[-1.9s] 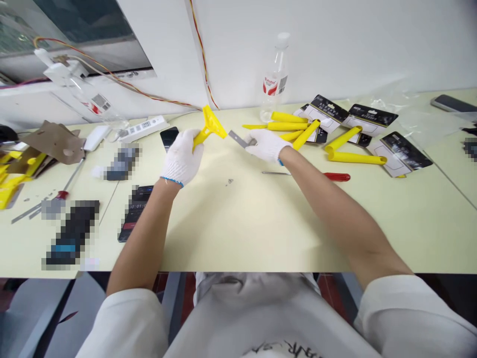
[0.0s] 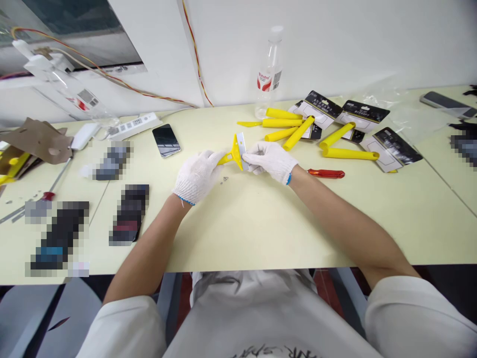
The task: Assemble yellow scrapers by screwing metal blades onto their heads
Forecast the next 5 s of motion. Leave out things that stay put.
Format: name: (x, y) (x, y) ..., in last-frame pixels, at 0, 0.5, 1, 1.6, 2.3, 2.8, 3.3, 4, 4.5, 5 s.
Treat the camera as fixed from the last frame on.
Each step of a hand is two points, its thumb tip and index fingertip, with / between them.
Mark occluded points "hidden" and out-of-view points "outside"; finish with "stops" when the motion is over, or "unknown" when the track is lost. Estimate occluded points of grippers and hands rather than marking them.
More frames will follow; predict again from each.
yellow scraper: (227, 158) (227, 159) (228, 159) (230, 163) (225, 160) (223, 161) (224, 161) (226, 161) (223, 159) (211, 153)
metal scraper blade: (242, 145) (242, 147) (243, 149) (245, 157) (241, 153) (239, 153) (240, 155) (240, 154) (237, 152) (227, 145)
yellow blade clamp plate: (249, 123) (249, 123) (249, 123) (249, 123) (243, 123) (246, 127) (249, 133) (246, 141) (243, 147) (243, 147)
left hand: (217, 164)/(223, 155) (218, 164)/(224, 156) (219, 166)/(226, 156) (220, 169)/(228, 158) (215, 167)/(224, 155) (215, 166)/(223, 156) (217, 167)/(224, 159) (220, 168)/(223, 162) (216, 166)/(221, 157) (206, 161)/(210, 150)
right hand: (237, 158)/(248, 158) (236, 159)/(249, 158) (233, 162)/(249, 159) (237, 163)/(250, 167) (246, 128)/(250, 124) unknown

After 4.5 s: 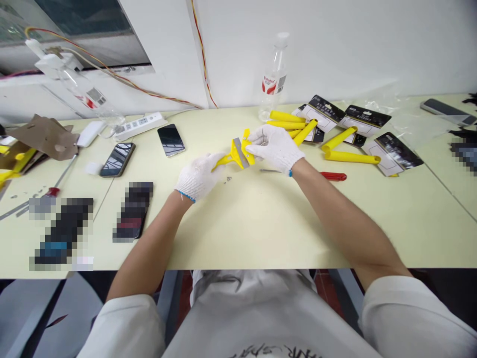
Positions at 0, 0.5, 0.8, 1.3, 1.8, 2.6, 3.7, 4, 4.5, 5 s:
yellow scraper: (227, 159) (215, 153) (224, 159) (222, 156) (224, 159) (225, 160) (229, 162) stops
metal scraper blade: (241, 152) (231, 145) (238, 151) (235, 150) (237, 151) (239, 152) (244, 154) (246, 154) stops
yellow blade clamp plate: (247, 147) (247, 147) (246, 147) (246, 149) (242, 153) (243, 153) (241, 157) stops
left hand: (220, 165)/(225, 157) (210, 160)/(214, 150) (217, 165)/(223, 154) (214, 163)/(219, 153) (219, 165)/(225, 157) stops

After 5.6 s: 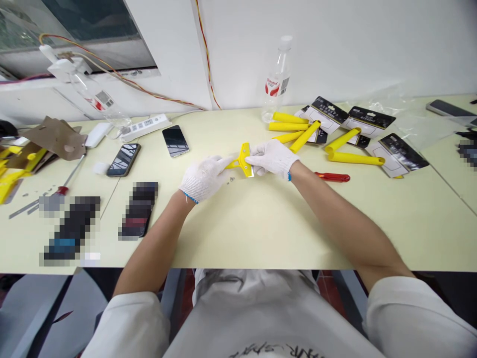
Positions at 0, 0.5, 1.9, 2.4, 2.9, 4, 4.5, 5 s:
yellow scraper: (235, 163) (235, 162) hidden hidden (224, 148) stops
metal scraper blade: (251, 163) (249, 162) hidden hidden (231, 148) stops
yellow blade clamp plate: (245, 160) (244, 159) (241, 161) (239, 157) (228, 148) stops
yellow scraper: (306, 136) (306, 136) (306, 136) (306, 136) (306, 136) (306, 136) (318, 117) (256, 165)
cardboard packaging card: (326, 114) (326, 114) (326, 114) (326, 114) (326, 114) (326, 114) (334, 90) (258, 146)
right hand: (241, 156)/(244, 155) (230, 160)/(239, 160) (232, 166)/(239, 162) (230, 157)/(242, 163) (312, 141)/(316, 142) (331, 146)/(326, 133) (303, 138)/(294, 142) (250, 193)/(249, 197)

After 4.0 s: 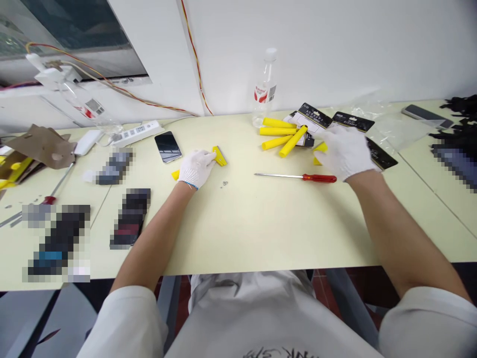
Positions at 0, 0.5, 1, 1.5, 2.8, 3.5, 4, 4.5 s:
yellow scraper: (294, 140) (303, 123) (247, 170) (235, 159) (190, 164) (193, 173) (189, 175) (199, 175)
cardboard packaging card: (312, 119) (316, 99) (246, 153) (240, 170) (291, 143) (292, 156) stops
left hand: (212, 161)/(215, 162) (207, 149)/(209, 140) (227, 137)/(217, 159) (228, 147)/(220, 158) (187, 132)/(184, 147) (204, 148)/(202, 153) (206, 152)/(202, 157) (216, 166)/(211, 163)
right hand: (318, 149)/(313, 137) (291, 143)/(284, 146) (243, 196)/(242, 201) (242, 201)/(232, 206) (272, 152)/(277, 142) (223, 186)/(222, 185) (222, 189)/(223, 191) (227, 166)/(226, 172)

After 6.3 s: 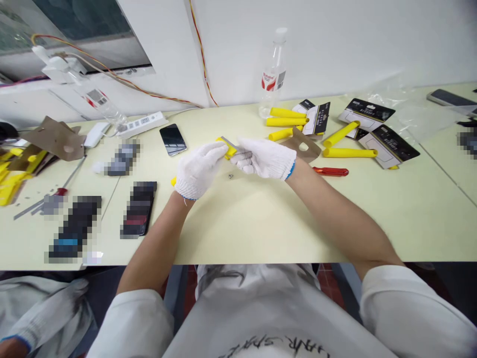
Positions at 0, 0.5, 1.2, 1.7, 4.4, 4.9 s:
yellow scraper: (216, 156) (205, 160) (205, 161) (204, 162) hidden hidden
red-handled screwdriver: (316, 170) (316, 170) (316, 170) (316, 170) (262, 168) (262, 170)
left hand: (221, 156)/(223, 154) (211, 150)/(207, 144) stops
right hand: (218, 143)/(230, 159) (234, 175)/(233, 176) (237, 171)/(240, 173) (237, 176)/(239, 179) (264, 172)/(276, 181) (264, 175)/(274, 182)

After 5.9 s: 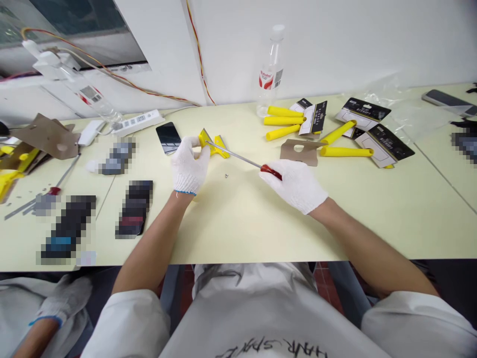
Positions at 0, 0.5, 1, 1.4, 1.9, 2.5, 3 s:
red-handled screwdriver: (257, 166) (257, 171) (258, 174) (256, 176) stops
right hand: (262, 172)/(267, 179) (257, 180)/(271, 184) (256, 184)/(270, 187) (257, 175)/(260, 193) (257, 175)/(262, 189) (256, 179)/(262, 193) (257, 178)/(262, 194)

